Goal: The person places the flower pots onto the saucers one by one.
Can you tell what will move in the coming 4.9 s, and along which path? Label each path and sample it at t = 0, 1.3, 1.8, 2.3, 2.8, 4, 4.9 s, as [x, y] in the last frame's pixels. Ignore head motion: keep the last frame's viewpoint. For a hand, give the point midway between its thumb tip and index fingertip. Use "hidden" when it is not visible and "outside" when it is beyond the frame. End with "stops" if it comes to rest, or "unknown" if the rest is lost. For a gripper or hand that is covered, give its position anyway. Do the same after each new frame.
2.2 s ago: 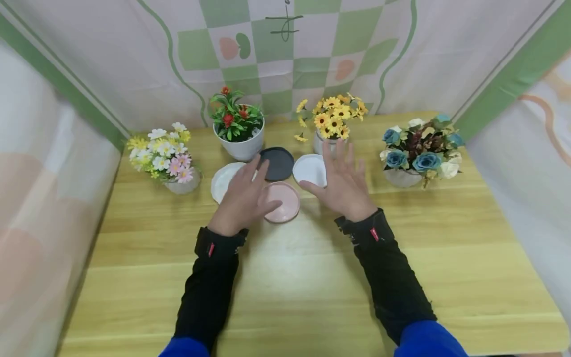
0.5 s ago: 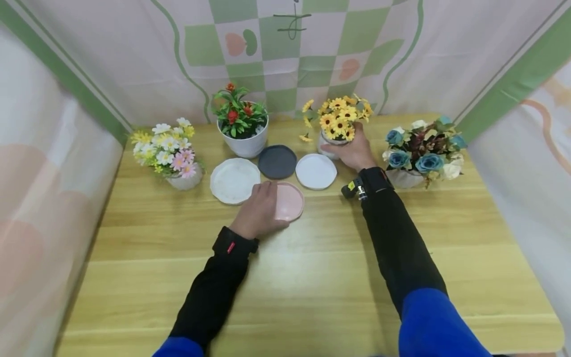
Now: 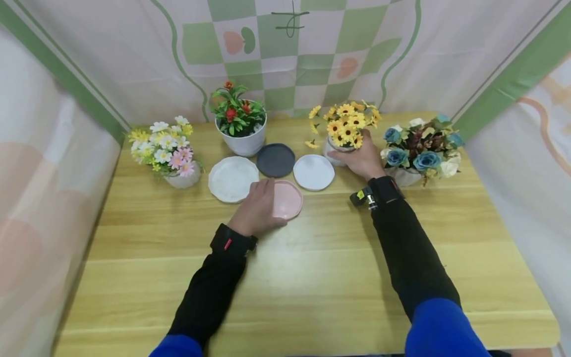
pot of yellow daisies: [344, 133] [355, 160] [349, 167] [336, 170] [299, 172] [290, 182] [313, 190]
left hand: [292, 201] [292, 199] [297, 196] [297, 195] [300, 202] [303, 198] [317, 216]
right hand: [357, 137] [364, 158] [354, 169] [341, 174] [304, 180] [300, 190] [319, 195]

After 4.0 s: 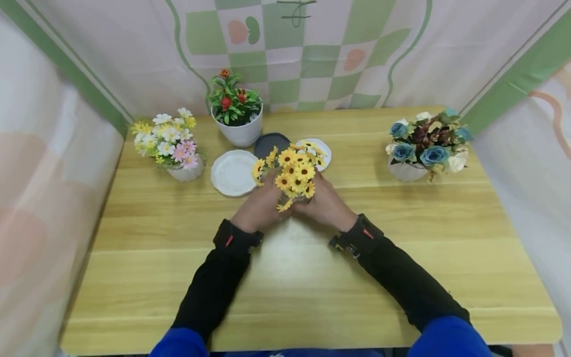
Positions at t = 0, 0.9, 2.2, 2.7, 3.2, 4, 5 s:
pot of yellow daisies: [294, 177] [317, 185] [360, 160] [360, 141] [358, 129] stops
small white saucer: [313, 154] [313, 154] [313, 154] [313, 154] [313, 154] [331, 134] [321, 139]
left hand: [307, 193] [321, 211] [355, 190] [358, 172] [355, 157] [323, 144] [320, 143]
right hand: [303, 185] [323, 190] [364, 167] [365, 153] [370, 139] [394, 184] [415, 158]

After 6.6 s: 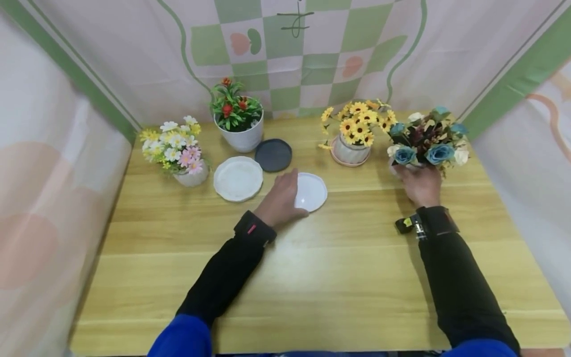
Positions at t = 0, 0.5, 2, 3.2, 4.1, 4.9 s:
small white saucer: [307, 192] [304, 207] [300, 206] [300, 205] hidden [300, 204]
pot of blue and white roses: [426, 146] [426, 145] [424, 157] [407, 176] [382, 187] [359, 191]
left hand: [314, 191] [309, 206] stops
right hand: [417, 161] [416, 161] [414, 181] [401, 192] [381, 206] [366, 216]

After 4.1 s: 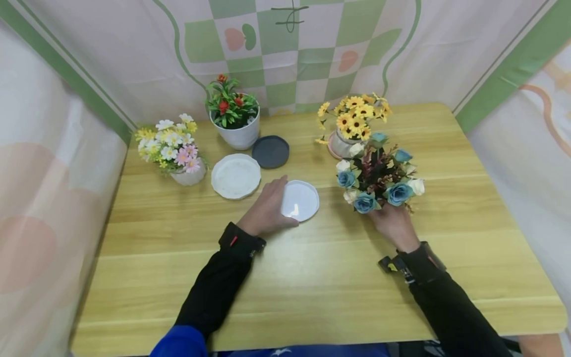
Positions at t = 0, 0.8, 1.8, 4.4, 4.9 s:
pot of blue and white roses: [379, 181] [357, 186] [345, 180] [295, 181] [295, 183]
right hand: [379, 200] [365, 210] [355, 205] [308, 195] [302, 197]

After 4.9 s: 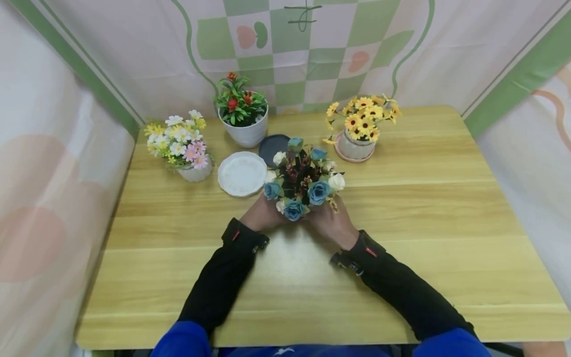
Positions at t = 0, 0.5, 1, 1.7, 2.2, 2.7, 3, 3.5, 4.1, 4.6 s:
pot of blue and white roses: [302, 182] [303, 186] [304, 186] [305, 187] [305, 187] [304, 187] [305, 186] [306, 185] [315, 179] [321, 175]
left hand: [308, 198] [310, 199] [311, 199] [313, 197] [314, 196] [314, 196] [316, 195] [316, 194] [324, 188] [326, 185]
right hand: [309, 197] [317, 195] [319, 199] [314, 202] [315, 203] [315, 202] [316, 202] [318, 199] [325, 194] [330, 187]

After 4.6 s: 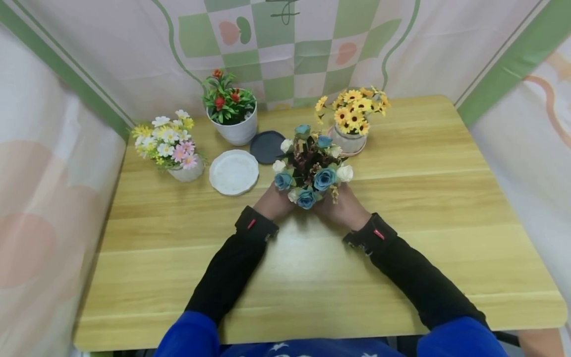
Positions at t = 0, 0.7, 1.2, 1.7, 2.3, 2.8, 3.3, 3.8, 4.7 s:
pot of blue and white roses: [311, 171] [318, 161] [323, 155] [326, 149] [328, 146] [332, 141] [339, 135] stops
left hand: [316, 181] [322, 174] [322, 172] [326, 169] [328, 166] [332, 158] [336, 153] [337, 158] [301, 172]
right hand: [320, 183] [327, 177] [331, 174] [334, 168] [338, 168] [341, 161] [348, 156] [346, 158] [313, 184]

